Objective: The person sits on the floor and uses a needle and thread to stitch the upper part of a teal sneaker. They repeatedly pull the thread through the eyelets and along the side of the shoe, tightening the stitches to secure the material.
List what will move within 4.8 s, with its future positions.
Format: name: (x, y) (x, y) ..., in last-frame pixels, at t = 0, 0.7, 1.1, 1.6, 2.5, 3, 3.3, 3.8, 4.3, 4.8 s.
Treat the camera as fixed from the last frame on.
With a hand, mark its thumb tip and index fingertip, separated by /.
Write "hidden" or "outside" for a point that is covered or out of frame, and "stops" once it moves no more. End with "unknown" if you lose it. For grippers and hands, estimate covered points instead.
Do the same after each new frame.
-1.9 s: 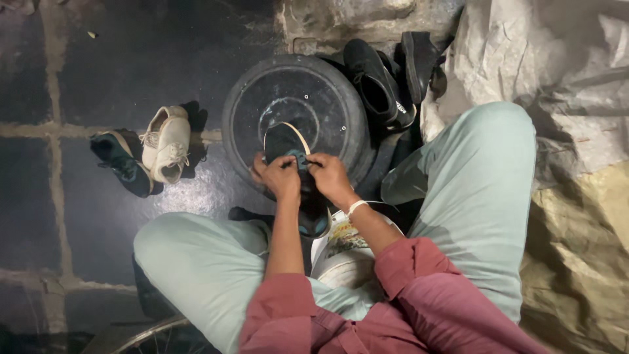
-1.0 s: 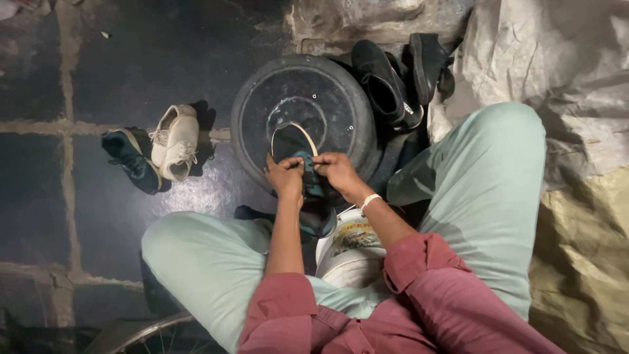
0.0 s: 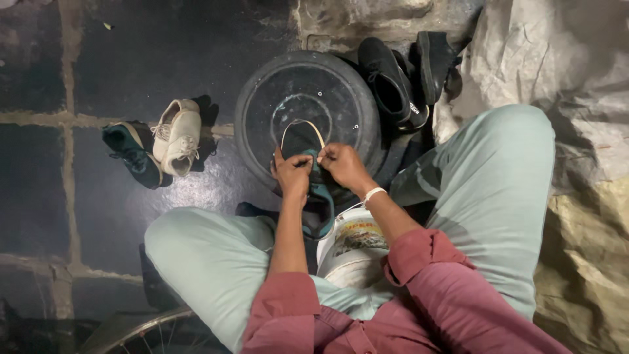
teal and black sneaker: (310, 178) (309, 178) (310, 177) (309, 177) (296, 159) (296, 156) (296, 157) (294, 156) (253, 133) (262, 128)
black shoelace: (316, 165) (315, 164) (317, 163) (315, 163) (313, 161) (310, 161) (309, 161) (307, 164) (314, 142) (300, 151)
left hand: (313, 163)/(310, 159) (311, 162)/(308, 155) (310, 161)/(307, 156) (309, 157)/(309, 155) (297, 164)/(288, 178) (283, 157)/(273, 164) (280, 160)/(265, 171) (277, 152)/(257, 138) (240, 137)/(212, 120) (248, 135)/(204, 107)
right hand: (319, 160)/(321, 158) (320, 158)/(320, 157) (323, 158)/(321, 157) (322, 158)/(320, 157) (331, 152)/(328, 154) (321, 153)/(325, 157) (318, 153)/(323, 152) (320, 160)/(322, 162) (361, 159)/(356, 158) (309, 143)/(315, 145)

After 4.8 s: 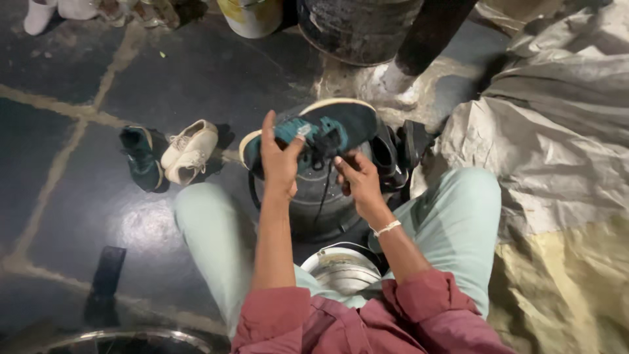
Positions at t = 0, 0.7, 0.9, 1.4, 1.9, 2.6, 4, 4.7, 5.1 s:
teal and black sneaker: (311, 138) (280, 135) (292, 128) (302, 135) (311, 139) (314, 140) stops
black shoelace: (328, 165) (322, 157) (314, 154) (328, 159) (332, 160) (334, 159) (335, 166) (340, 168) (333, 168)
left hand: (301, 138)/(274, 113) (271, 131)/(238, 102) (276, 128)/(245, 98) (302, 142)/(260, 98) (314, 146)/(274, 100) (317, 148)/(276, 102) (308, 153)/(268, 118) (307, 152)/(271, 118) (301, 148)/(275, 120)
right hand: (338, 159)/(340, 164) (350, 189)/(350, 191) (344, 179)/(345, 165) (340, 163)/(344, 156) (345, 152)/(347, 149) (339, 158)/(344, 152) (348, 166)/(345, 171) (360, 166)/(362, 164) (349, 170)/(345, 175)

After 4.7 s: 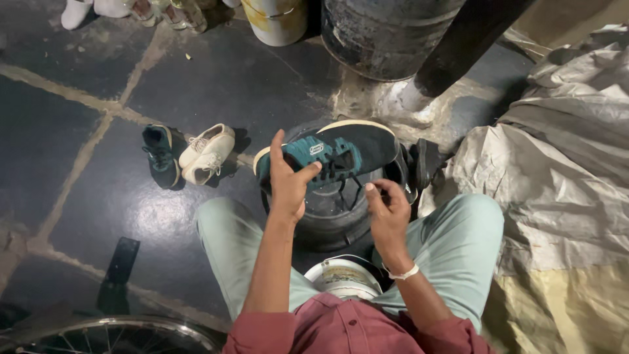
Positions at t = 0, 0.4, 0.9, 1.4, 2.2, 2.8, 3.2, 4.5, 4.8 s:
teal and black sneaker: (326, 156) (328, 158) (333, 163) (341, 163) (348, 172) (350, 175) (344, 175) (314, 175) (319, 175)
black shoelace: (349, 185) (342, 184) (346, 185) (349, 180) (356, 188) (357, 189) (352, 189) (372, 191) (407, 178)
left hand: (319, 167)/(286, 130) (312, 162)/(289, 132) (317, 163)/(291, 135) (320, 164)/(306, 141) (328, 195)/(297, 143) (328, 185)/(318, 154) (320, 174)/(314, 161) (308, 182)/(295, 158) (313, 184)/(298, 158)
right hand: (369, 185)/(371, 183) (358, 187)/(353, 192) (364, 194)/(360, 194) (359, 184)/(354, 188) (400, 178)/(379, 192) (401, 173)/(371, 174) (391, 173)/(363, 176) (450, 207)/(437, 198) (516, 191)/(520, 168)

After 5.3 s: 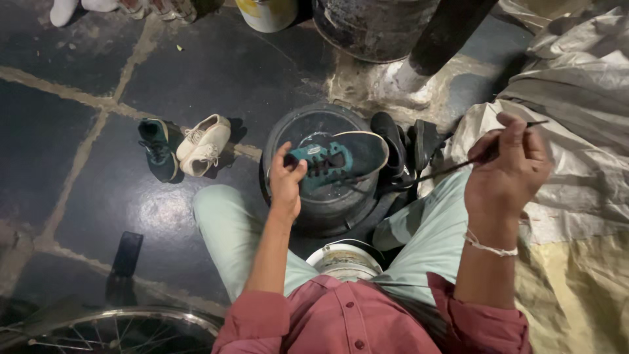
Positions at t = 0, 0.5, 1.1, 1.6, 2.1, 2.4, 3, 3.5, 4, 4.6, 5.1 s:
black shoelace: (418, 179) (352, 176) (345, 172) (340, 167) (341, 169) (344, 172) (342, 165) (343, 175) (347, 172) (340, 171) (343, 179)
left hand: (307, 163)/(291, 143) (312, 167)/(297, 142) (314, 165)/(296, 138) (319, 168)/(304, 139) (323, 171)/(308, 141) (308, 163)/(291, 137) (304, 160)/(288, 138) (316, 169)/(292, 137) (319, 170)/(293, 130) (323, 174)/(296, 131) (322, 179)/(295, 136)
right hand: (520, 123)/(502, 120) (410, 149)/(410, 147) (361, 163)/(360, 163) (347, 167)/(350, 162) (350, 168)/(354, 166) (364, 165)/(368, 164) (350, 174)/(354, 172) (353, 171)/(350, 175) (371, 165)/(364, 171) (346, 169)/(349, 161) (361, 168)/(364, 164)

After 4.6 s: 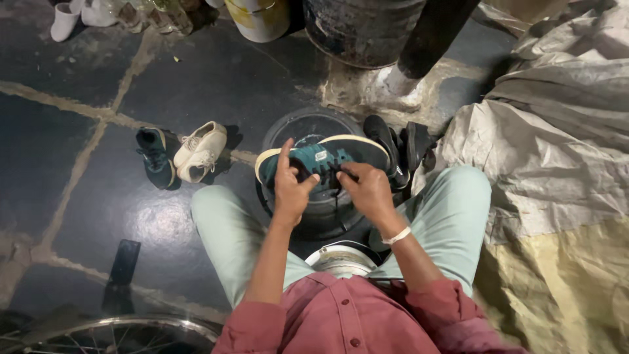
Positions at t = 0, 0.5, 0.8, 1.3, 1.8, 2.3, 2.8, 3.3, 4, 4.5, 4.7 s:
right hand: (341, 173)/(344, 166) (356, 172)/(358, 168) (343, 183)/(343, 180) (348, 176)/(350, 172) (353, 178)/(351, 175) (352, 174)/(351, 174) (350, 172)/(350, 173) (334, 192)/(340, 201) (362, 178)/(357, 181) (349, 182)/(351, 186) (350, 179)/(346, 189)

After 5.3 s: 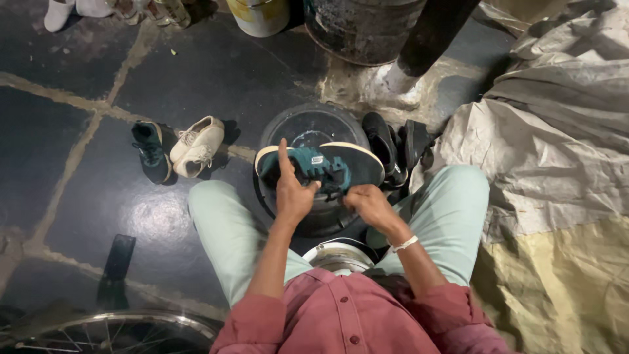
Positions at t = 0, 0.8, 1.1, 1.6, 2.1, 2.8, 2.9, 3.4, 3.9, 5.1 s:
teal and black sneaker: (319, 168) (320, 174) (324, 179) (326, 181) (317, 178) (310, 174) (311, 174) (312, 176) (314, 177) (320, 183)
black shoelace: (335, 191) (340, 186) (341, 188) (341, 190) (336, 188) (331, 188) (334, 190) (359, 173) (365, 172) (336, 190)
left hand: (319, 184)/(280, 140) (320, 195)/(308, 145) (323, 197)/(296, 149) (315, 179)/(296, 160) (307, 176)/(287, 161) (296, 173)/(278, 159) (296, 174)/(278, 159) (299, 175)/(280, 161) (300, 175)/(283, 161) (312, 184)/(294, 163)
right hand: (348, 198)/(349, 205) (360, 175)/(359, 185) (359, 175)/(357, 187) (361, 172)/(358, 181) (356, 173)/(359, 176) (341, 201)/(341, 205) (350, 197)/(348, 200) (438, 158)/(426, 164) (476, 140)/(455, 140) (344, 180)/(344, 179)

